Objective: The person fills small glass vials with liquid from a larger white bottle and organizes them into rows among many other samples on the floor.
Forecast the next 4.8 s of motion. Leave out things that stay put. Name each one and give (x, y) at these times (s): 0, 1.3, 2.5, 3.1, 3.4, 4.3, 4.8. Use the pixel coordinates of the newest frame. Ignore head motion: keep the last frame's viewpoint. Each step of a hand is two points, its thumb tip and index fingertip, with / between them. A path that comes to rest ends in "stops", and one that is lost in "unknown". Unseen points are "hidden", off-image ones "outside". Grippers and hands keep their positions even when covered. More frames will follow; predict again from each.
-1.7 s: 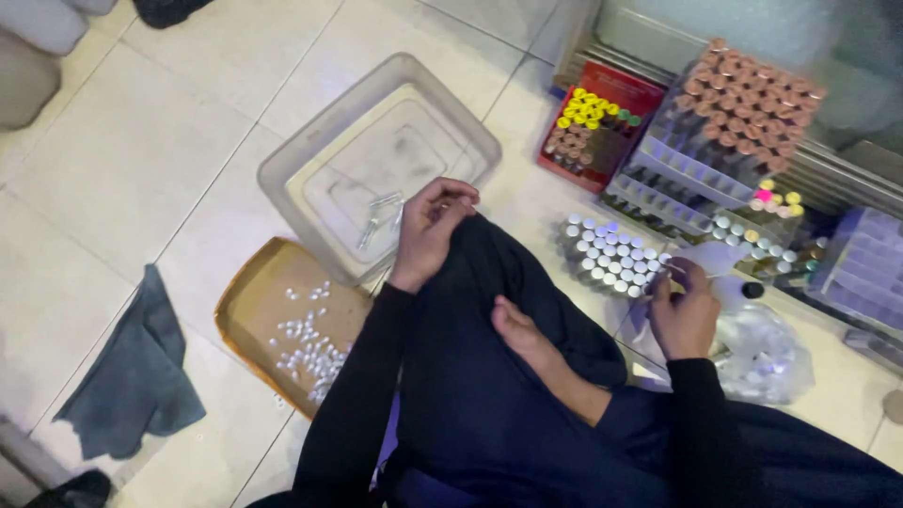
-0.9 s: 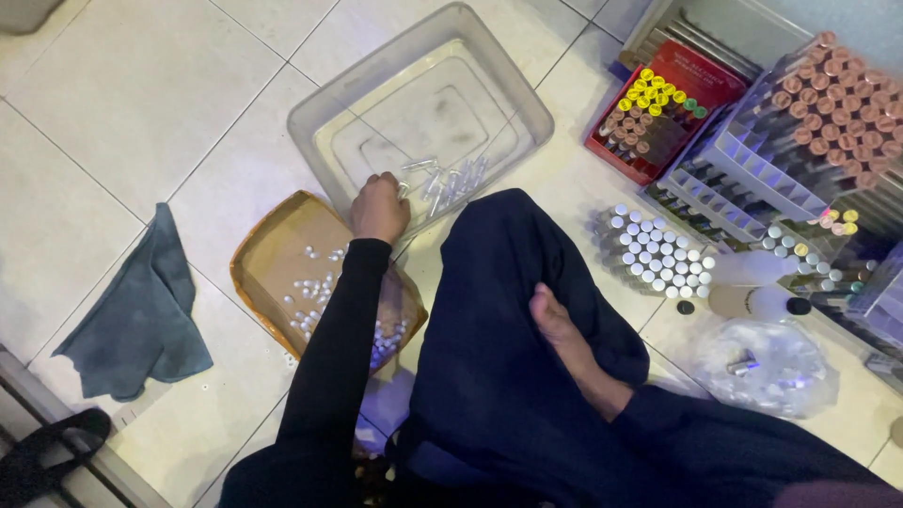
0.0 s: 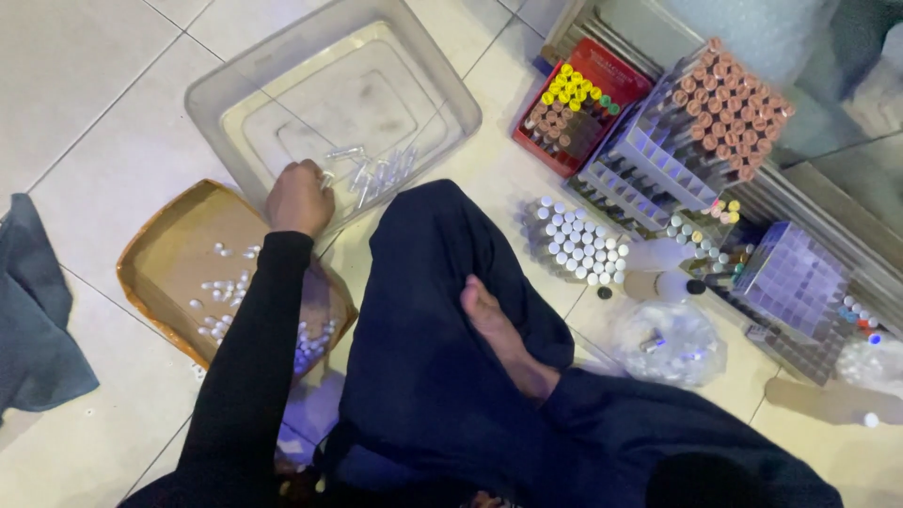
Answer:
white plastic bottle with liquid: (657, 285) (657, 285) (657, 285) (662, 292) (706, 298) (638, 310) (640, 309)
black bottle cap: (696, 286) (696, 286) (696, 286) (701, 297) (755, 311) (679, 313) (703, 282)
small glass vial: (326, 179) (332, 144) (637, 278) (636, 282) (643, 284) (633, 290) (636, 288)
left hand: (326, 195)/(317, 183) (337, 147)/(334, 140) (657, 293)/(669, 277) (660, 298)/(650, 282) (668, 325)/(647, 298) (658, 341)/(636, 299) (658, 344)/(636, 301)
right hand: (474, 298)/(470, 285) (572, 310)/(605, 286) (680, 309)/(701, 297) (695, 297)/(706, 291) (744, 305)/(758, 305) (705, 348)/(726, 293) (735, 331)/(718, 334)

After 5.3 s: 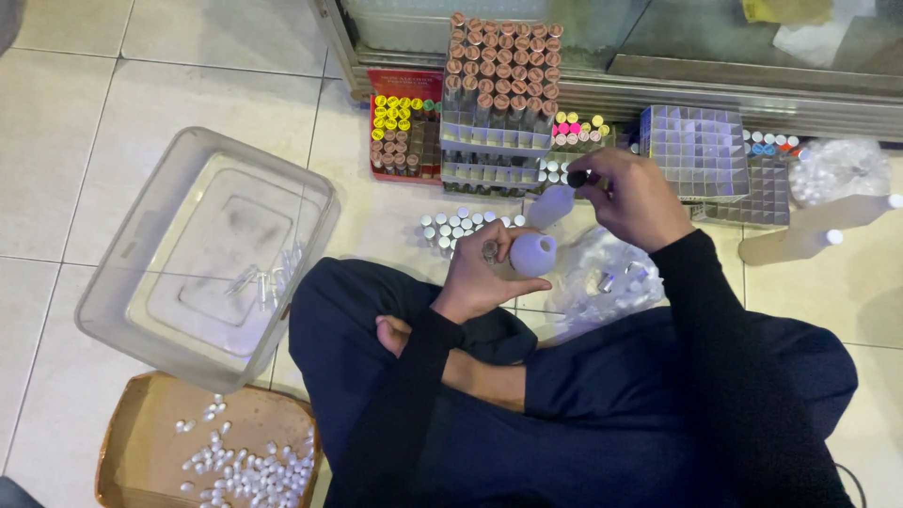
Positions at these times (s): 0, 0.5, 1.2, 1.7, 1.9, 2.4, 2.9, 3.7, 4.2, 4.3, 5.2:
black bottle cap: (577, 178) (567, 191) (564, 189) (563, 192) (564, 190) (567, 191) (562, 195) (562, 199) stops
right hand: (579, 191)/(569, 172) (574, 202)/(563, 183) (551, 201)/(554, 177) (549, 203)/(554, 175) (556, 197)/(554, 174) (554, 199)/(557, 179) (549, 202)/(551, 183) (542, 207)/(559, 183) (552, 196)/(547, 189) (557, 193)/(545, 187) (552, 202)/(555, 190)

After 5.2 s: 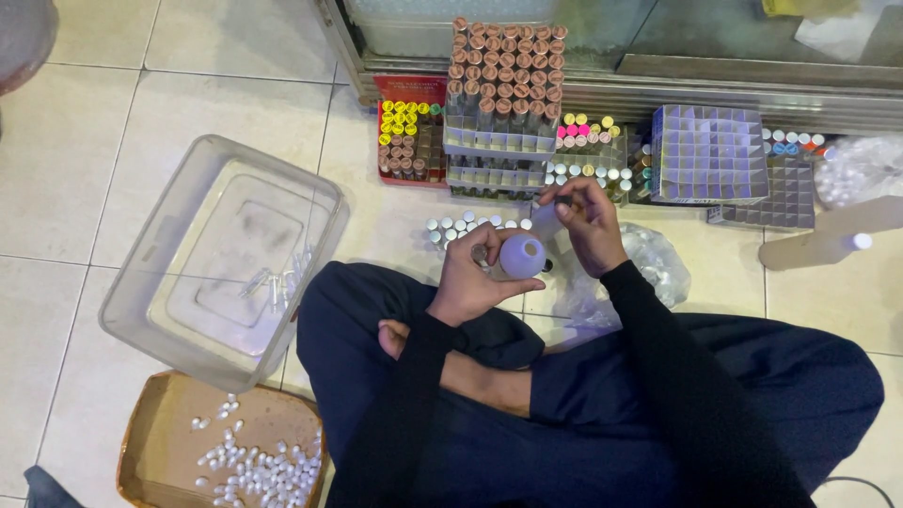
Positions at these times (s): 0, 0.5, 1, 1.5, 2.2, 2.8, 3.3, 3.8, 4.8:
white plastic bottle with liquid: (519, 257) (521, 256) (520, 256) (519, 257) (519, 256) (519, 256) (520, 257) (519, 258) (551, 263)
white plastic bottle: (547, 219) (547, 219) (547, 219) (547, 219) (548, 219) (547, 219) (736, 222) (703, 226) (699, 227)
black bottle cap: (563, 203) (563, 202) (561, 203) (561, 207) (561, 211) (562, 208) (790, 197) (745, 214) (736, 216)
small glass vial: (480, 254) (480, 253) (479, 253) (477, 254) (479, 253) (479, 253) (480, 255) (478, 255) (511, 269)
left hand: (537, 282)/(487, 264) (539, 282)/(488, 263) (539, 281)/(488, 263) (538, 281)/(487, 263) (538, 283)/(487, 264) (536, 283)/(486, 263) (541, 284)/(490, 259) (541, 284)/(490, 260) (548, 289)/(516, 267)
right hand: (556, 204)/(560, 192) (574, 190)/(545, 190) (562, 202)/(547, 190) (539, 219)/(552, 194) (533, 221)/(556, 202) (538, 218)/(555, 200) (754, 195)/(778, 177) (715, 213)/(736, 208) (527, 284)/(542, 229)

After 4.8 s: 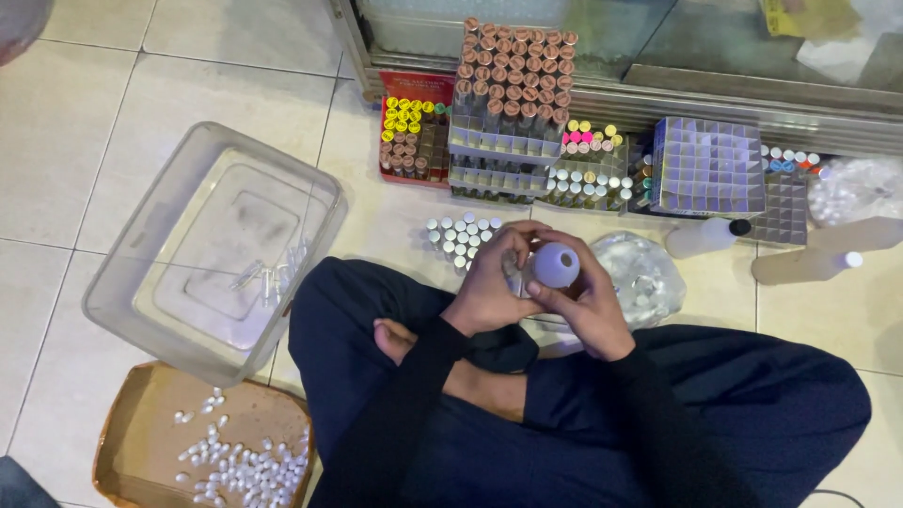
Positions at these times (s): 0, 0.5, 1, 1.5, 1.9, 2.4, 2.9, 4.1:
white plastic bottle with liquid: (553, 267) (597, 248) (595, 250) (600, 251) (605, 250) stops
small glass vial: (512, 271) (537, 269) stops
left hand: (547, 293)/(518, 269) (554, 271)/(558, 268) (557, 275)/(546, 255) stops
right hand: (528, 286)/(545, 232) (571, 262)/(598, 220) (572, 264)/(592, 222) (577, 265)/(590, 223) (587, 267)/(592, 224) (591, 264)/(592, 227) stops

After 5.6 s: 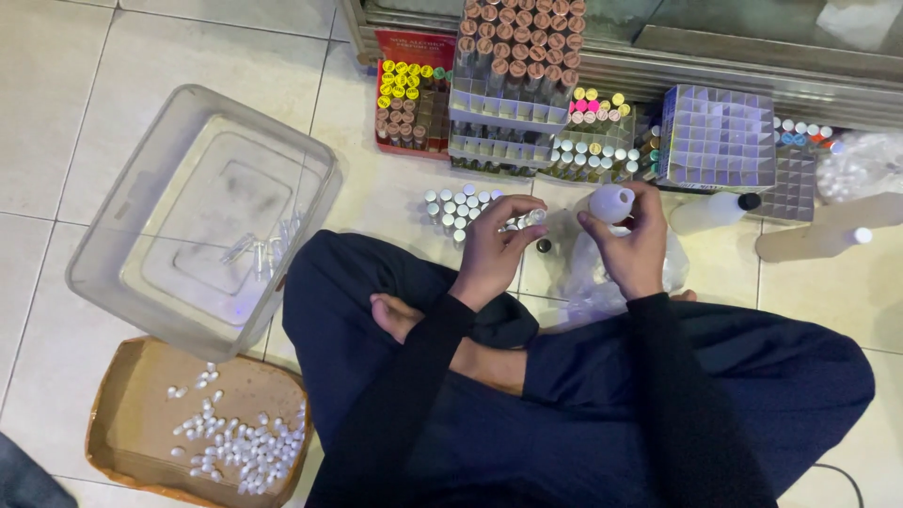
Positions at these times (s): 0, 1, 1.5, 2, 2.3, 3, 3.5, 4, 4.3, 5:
white plastic bottle with liquid: (608, 206) (576, 209) (573, 218) stops
small glass vial: (528, 220) (532, 222) (522, 237) (375, 308) (294, 359) (261, 381) (358, 332) (403, 295) (390, 299) (388, 304)
left hand: (543, 226)/(542, 210) (542, 228)/(542, 213) (538, 247)/(528, 224) (250, 373)/(234, 363) (252, 438)/(250, 425) (242, 431)/(236, 422) (237, 367)/(228, 364) (278, 356)/(275, 311) (294, 315)/(289, 288) (286, 301)/(281, 264)
right hand: (580, 217)/(620, 187) (572, 234)/(610, 187) (520, 251)/(535, 225) (368, 323)/(369, 301) (288, 374)/(283, 351) (259, 401)/(247, 379) (359, 348)/(346, 325) (405, 316)/(397, 293) (391, 318)/(385, 300) (389, 326)/(381, 303)

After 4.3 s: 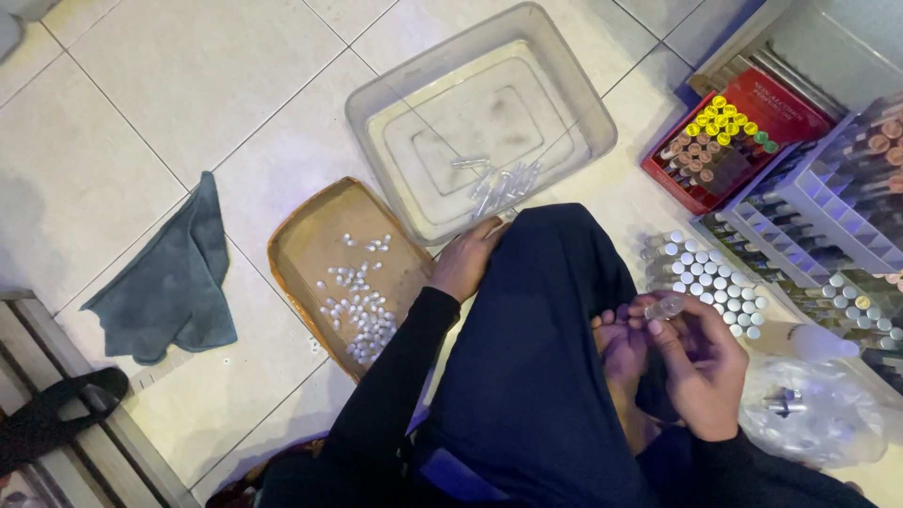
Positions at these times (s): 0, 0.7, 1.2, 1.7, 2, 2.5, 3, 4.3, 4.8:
small glass vial: (665, 308) (667, 312) (672, 312) (675, 302) (673, 297) (669, 276) (700, 298) (879, 419) (883, 435)
small roller ball plug: hidden hidden hidden hidden hidden hidden (497, 227) (899, 416) (875, 429)
left hand: (499, 248)/(509, 224) (511, 235)/(531, 203) (501, 235)/(516, 219) (482, 235)/(500, 219) (482, 238)/(490, 222) (477, 238)/(483, 223) (505, 231)/(512, 225) (853, 382)/outside (868, 399)/outside
right hand: (652, 324)/(657, 305) (652, 330)/(660, 307) (658, 328)/(667, 303) (661, 321)/(668, 298) (660, 314)/(665, 290) (653, 293)/(663, 266) (685, 312)/(701, 280) (875, 442)/(853, 397) (874, 453)/(851, 412)

